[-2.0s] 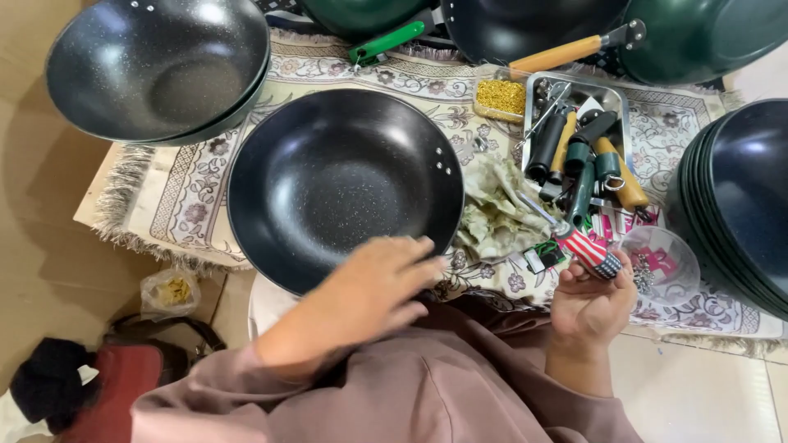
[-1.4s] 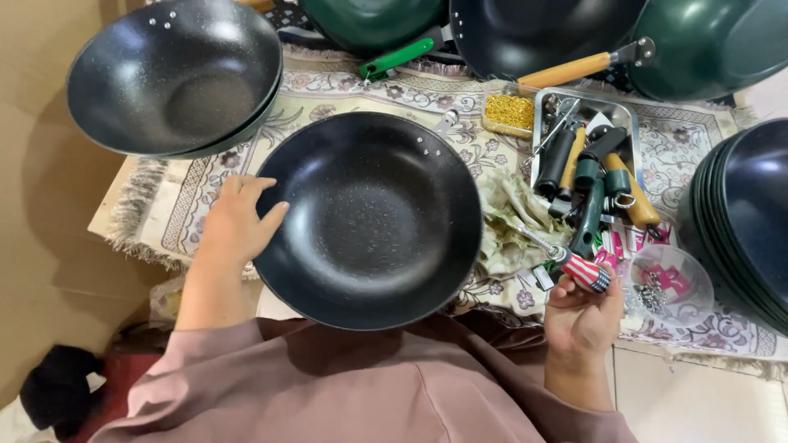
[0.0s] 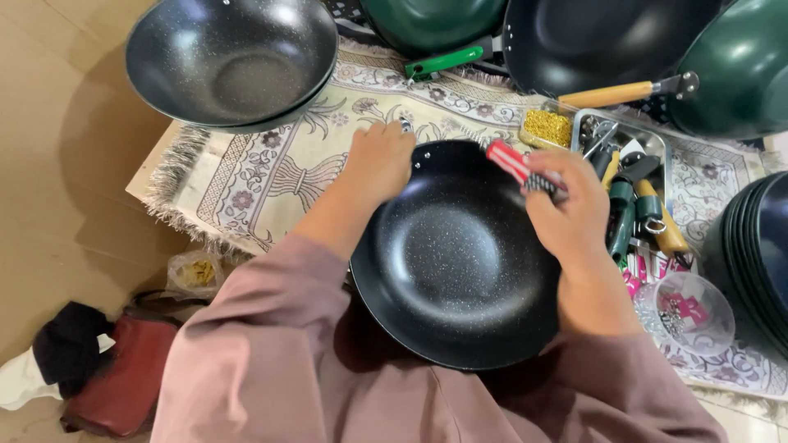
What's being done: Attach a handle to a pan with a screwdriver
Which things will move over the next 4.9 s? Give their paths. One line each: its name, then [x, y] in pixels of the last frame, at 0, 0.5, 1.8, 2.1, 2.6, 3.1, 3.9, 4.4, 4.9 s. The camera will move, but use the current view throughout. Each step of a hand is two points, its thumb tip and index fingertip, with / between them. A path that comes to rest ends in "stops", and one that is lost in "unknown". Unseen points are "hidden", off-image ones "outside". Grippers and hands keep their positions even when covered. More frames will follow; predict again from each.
black speckled wok with metal handle bracket: [458, 253] [466, 255] [473, 256] [475, 257] [474, 258] [476, 255] [475, 256] [477, 256] [466, 256]
American flag pattern screwdriver: [510, 161] [502, 165] [476, 177] [472, 176] [461, 181] [462, 181] stops
left hand: [406, 160]/[405, 145] [428, 157]/[440, 142] [431, 157]/[446, 147] [437, 161]/[441, 155] [438, 165]/[441, 157] [434, 152]/[446, 148] [438, 150]/[440, 143] [429, 157]/[439, 157] [409, 177]/[422, 158]
right hand: [536, 187]/[528, 166] [530, 184]/[524, 176] [493, 200]/[486, 189] [488, 203]/[481, 191] [471, 211]/[465, 211] [480, 214]/[467, 201] [477, 202]/[491, 180] [472, 203]/[482, 188] [471, 201]/[478, 190]

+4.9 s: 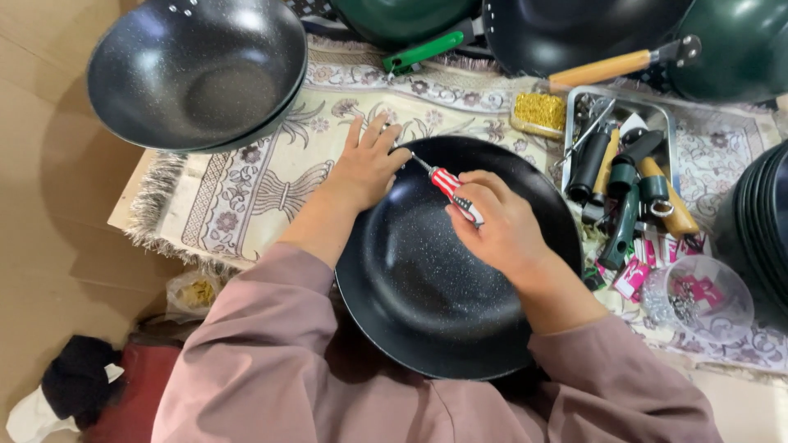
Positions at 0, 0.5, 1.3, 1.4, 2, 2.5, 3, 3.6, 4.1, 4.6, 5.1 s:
left hand: [391, 178]/[403, 157] [403, 178]/[408, 160] [403, 175]/[407, 165] [404, 174]/[407, 164] [399, 171]/[410, 161] [399, 170]/[410, 160] [407, 170]/[412, 158] [401, 140]/[385, 129] [396, 165]/[407, 135] stops
right hand: [452, 206]/[458, 194] [476, 190]/[479, 186] [467, 212]/[463, 202] [467, 212]/[462, 203] [464, 215]/[461, 206] [464, 215]/[461, 208] [450, 218]/[446, 209] [465, 221]/[460, 202] [458, 220]/[461, 193] [464, 224]/[455, 207] [466, 225]/[452, 203]

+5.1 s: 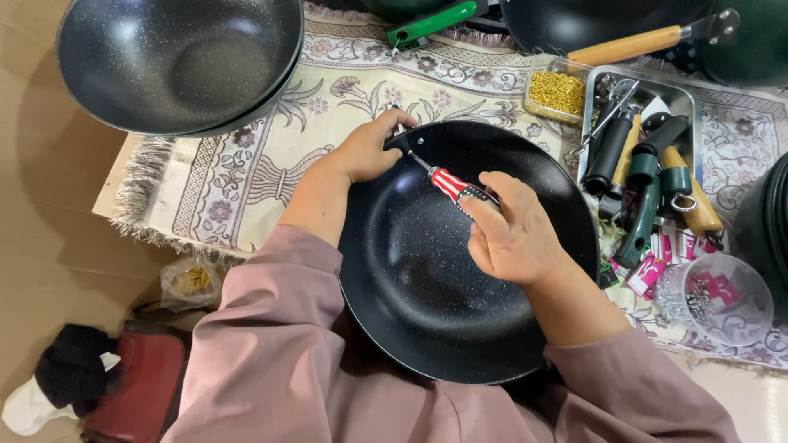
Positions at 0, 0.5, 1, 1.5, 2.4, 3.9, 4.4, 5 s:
American flag pattern screwdriver: [447, 185] [447, 179] [448, 184] [447, 188] [441, 189] [431, 189] [430, 194] [435, 190]
left hand: [402, 154]/[415, 125] [399, 156]/[413, 127] [396, 151]/[418, 126] [392, 148]/[417, 124] [389, 148]/[414, 121] [389, 141]/[411, 127] stops
right hand: [478, 221]/[464, 198] [480, 214]/[463, 192] [465, 215]/[465, 192] [468, 220]/[470, 203] [460, 223]/[461, 209] [444, 221]/[455, 209] [448, 229]/[439, 229] [458, 226]/[448, 209]

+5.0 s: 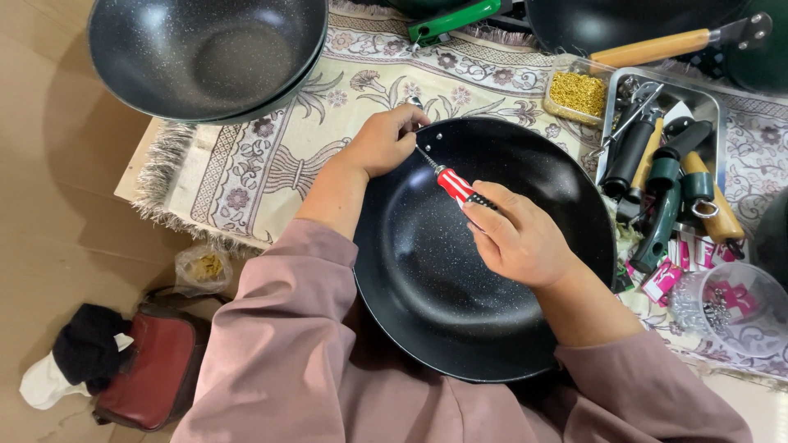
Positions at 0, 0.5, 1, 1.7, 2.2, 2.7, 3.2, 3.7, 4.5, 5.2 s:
American flag pattern screwdriver: [453, 186] [456, 186] [454, 185] [454, 182] [458, 184] [472, 183] [463, 182] [462, 185] [463, 180] [464, 177]
right hand: [475, 223]/[465, 205] [473, 219]/[470, 200] [483, 220]/[464, 211] [480, 218]/[467, 200] [488, 222]/[478, 206] [497, 218]/[491, 198] [485, 217]/[477, 196] [483, 218]/[478, 194] [491, 217]/[476, 191] [494, 211]/[484, 184]

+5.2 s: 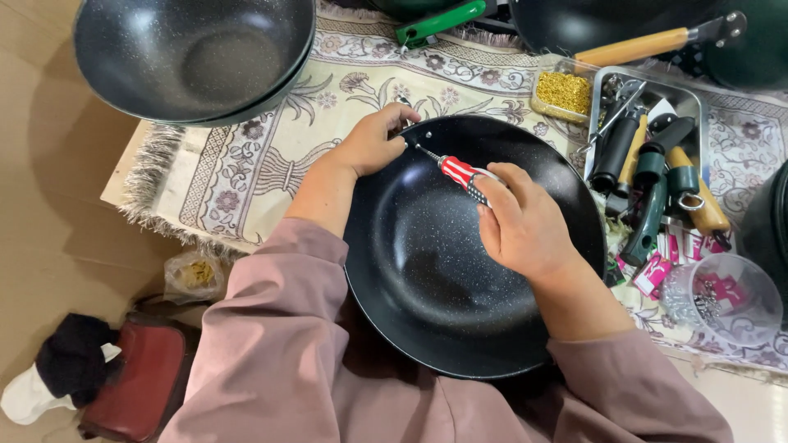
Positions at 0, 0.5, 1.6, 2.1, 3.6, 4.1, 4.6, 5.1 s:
American flag pattern screwdriver: [457, 171] [456, 177] [449, 178] [448, 179] [473, 168] [469, 166] [465, 167] [459, 167]
right hand: [487, 204]/[476, 177] [472, 211]/[464, 191] [476, 211]/[461, 195] [470, 212]/[464, 191] [490, 194]/[497, 172] [486, 196]/[494, 172] [479, 197]/[488, 173] [475, 200]/[469, 187]

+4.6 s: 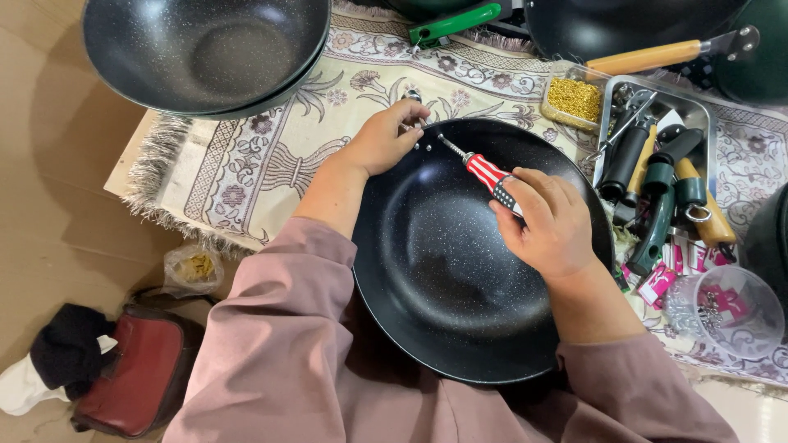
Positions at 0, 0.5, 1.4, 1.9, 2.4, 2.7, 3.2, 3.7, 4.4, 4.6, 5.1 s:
American flag pattern screwdriver: [484, 171] [478, 171] [484, 173] [475, 179] [473, 181] [470, 181] [469, 181] [471, 181] [521, 188] [557, 254] [596, 313]
left hand: [419, 130]/[428, 115] [418, 142]/[443, 117] [414, 145]/[440, 112] [416, 143]/[439, 110] [416, 144]/[438, 112] [416, 144]/[438, 111] [417, 143]/[437, 108] [417, 142]/[435, 94] [419, 153]/[424, 107] [440, 241]/[461, 193] [466, 284]/[482, 227]
right hand: [497, 202]/[507, 178] [492, 205]/[487, 192] [496, 203]/[505, 179] [493, 211]/[496, 190] [493, 216]/[494, 193] [489, 215]/[490, 194] [480, 209]/[492, 191] [479, 206]/[505, 192] [537, 205]/[552, 179] [572, 279]/[595, 253] [620, 367]/[645, 356]

